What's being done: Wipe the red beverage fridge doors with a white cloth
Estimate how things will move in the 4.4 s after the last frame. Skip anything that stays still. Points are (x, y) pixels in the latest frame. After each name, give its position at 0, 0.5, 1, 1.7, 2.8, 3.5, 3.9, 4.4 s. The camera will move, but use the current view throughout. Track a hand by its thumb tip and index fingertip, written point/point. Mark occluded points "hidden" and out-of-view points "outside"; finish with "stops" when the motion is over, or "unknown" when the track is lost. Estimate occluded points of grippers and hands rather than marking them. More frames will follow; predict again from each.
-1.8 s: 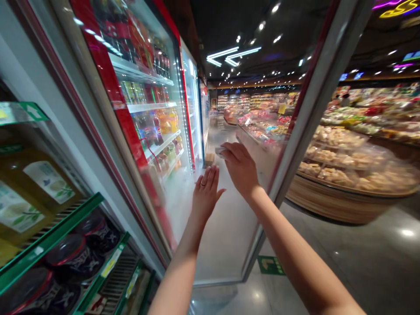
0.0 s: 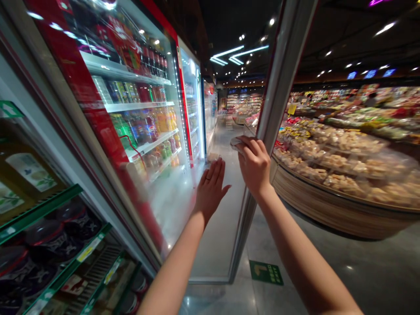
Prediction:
white cloth: (237, 143) (249, 142) (253, 161) (234, 178) (253, 175) (236, 172) (220, 179) (206, 174)
red-framed glass fridge door: (184, 140) (188, 141) (201, 151) (213, 160) (210, 161) (210, 160) (205, 158) (200, 160)
left hand: (228, 184)/(223, 162) (227, 182)/(223, 161) (246, 182)/(241, 159) (227, 185)/(233, 171) (254, 183)/(263, 174) (233, 176)/(241, 164) (224, 184)/(225, 174) (205, 183)/(213, 174)
right hand: (240, 149)/(229, 146) (251, 149)/(242, 149) (251, 165)/(255, 158) (272, 173)/(267, 170) (262, 183)/(285, 163) (262, 187)/(288, 170) (247, 193)/(265, 175) (222, 191)/(238, 172)

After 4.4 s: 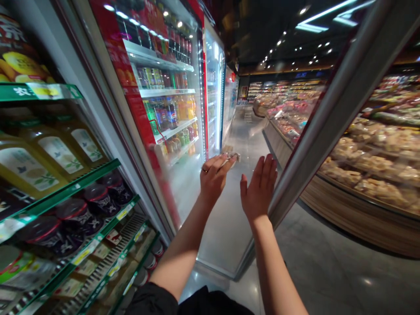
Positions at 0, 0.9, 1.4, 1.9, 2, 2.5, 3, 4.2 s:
white cloth: (230, 157) (214, 158) (183, 156) (157, 151) (148, 149) (148, 147) (142, 146) (157, 150)
red-framed glass fridge door: (224, 144) (220, 142) (211, 144) (206, 145) (207, 146) stops
left hand: (228, 165)/(237, 157) (212, 163)/(218, 156) (182, 160)/(185, 154) (158, 155)/(156, 149) (151, 154)/(149, 148) (146, 152)/(150, 147) (144, 150)/(144, 143) (159, 154)/(159, 147)
right hand: (243, 175)/(262, 158) (217, 177)/(232, 161) (197, 177)/(213, 162) (195, 181)/(212, 169) (195, 182)/(212, 170) (199, 182)/(220, 171) (203, 183)/(224, 170) (199, 180)/(214, 168)

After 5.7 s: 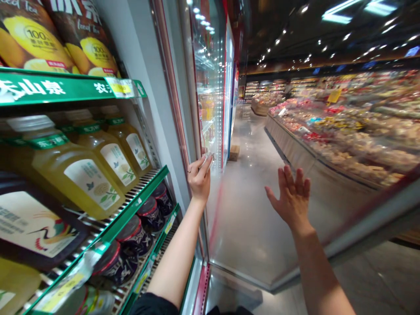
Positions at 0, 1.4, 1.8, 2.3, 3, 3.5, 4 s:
white cloth: (207, 158) (209, 160) (216, 162) (218, 158) (231, 169) (218, 166) (212, 167)
left hand: (207, 164)/(212, 157) (207, 167)/(213, 159) (215, 166)/(221, 160) (217, 163)/(222, 156) (228, 175)/(237, 171) (217, 169)/(225, 165) (212, 170)/(218, 166)
right hand: (264, 187)/(279, 170) (266, 192)/(278, 173) (265, 190)/(278, 171) (265, 189)/(277, 170) (266, 190)/(277, 170) (267, 199)/(274, 186) (267, 200)/(274, 187)

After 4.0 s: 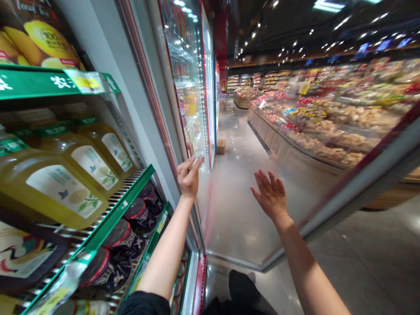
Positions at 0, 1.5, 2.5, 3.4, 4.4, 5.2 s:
white cloth: (198, 161) (245, 154) (276, 155) (286, 166) (320, 167) (341, 172)
red-framed glass fridge door: (256, 140) (270, 130) (273, 140) (273, 137) (285, 135) (293, 138)
left hand: (198, 164)/(203, 159) (246, 161)/(252, 153) (273, 162)/(285, 154) (285, 171)/(295, 164) (321, 172)/(338, 164) (343, 180)/(361, 170)
right hand: (251, 186)/(256, 174) (285, 185)/(289, 173) (293, 184)/(291, 173) (317, 190)/(328, 178) (348, 200)/(361, 188) (359, 205)/(378, 192)

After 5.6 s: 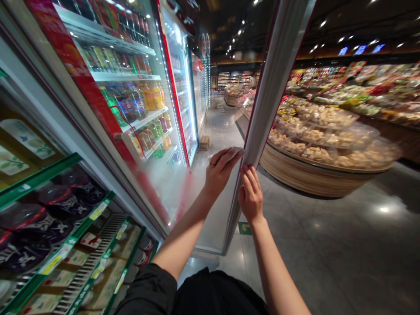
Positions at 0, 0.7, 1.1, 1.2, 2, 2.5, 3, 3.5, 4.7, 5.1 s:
white cloth: (233, 153) (223, 165) (224, 169) (223, 166) (224, 176) (224, 175) (208, 176) (190, 174) (161, 158) (152, 161)
red-framed glass fridge door: (187, 127) (188, 132) (187, 133) (187, 135) (190, 138) (189, 139) (187, 137) (184, 137) (173, 135) (171, 133)
left hand: (233, 163)/(242, 153) (225, 172)/(231, 164) (227, 177)/(234, 170) (225, 173)/(230, 166) (229, 185)/(237, 178) (227, 184)/(235, 178) (210, 182)/(218, 175) (192, 179)/(197, 173) (162, 163)/(164, 157) (152, 164)/(155, 160)
right hand: (246, 185)/(241, 171) (246, 190)/(242, 177) (247, 194)/(244, 180) (247, 194)/(244, 180) (244, 196)/(244, 181) (245, 196)/(244, 180) (230, 196)/(230, 179) (214, 191)/(209, 174) (192, 185)/(187, 168) (179, 181)/(168, 166)

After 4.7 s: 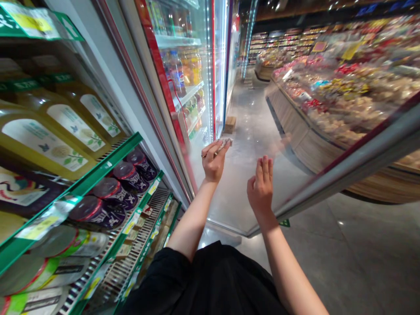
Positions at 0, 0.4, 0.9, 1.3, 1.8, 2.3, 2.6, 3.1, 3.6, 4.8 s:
white cloth: (223, 144) (213, 146) (206, 147) (191, 148) (187, 144) (193, 151) (190, 153) (186, 149) (194, 155) (211, 154)
red-framed glass fridge door: (243, 118) (243, 115) (238, 119) (237, 115) (236, 122) (225, 171) (233, 182) (242, 186) (241, 184) (244, 194)
left hand: (224, 150)/(227, 143) (212, 150)/(216, 145) (206, 150)/(209, 145) (192, 149)/(195, 144) (188, 146)/(189, 140) (195, 157)/(198, 150) (189, 156)/(193, 151) (185, 153)/(188, 147) (190, 157)/(198, 153) (208, 157)/(218, 152)
right hand: (257, 178)/(261, 160) (242, 172)/(240, 155) (242, 171)/(241, 153) (241, 169)/(240, 153) (238, 164)/(237, 153) (236, 169)/(233, 163) (230, 173)/(224, 166) (229, 174)/(220, 166) (230, 172)/(221, 165) (246, 192)/(240, 188)

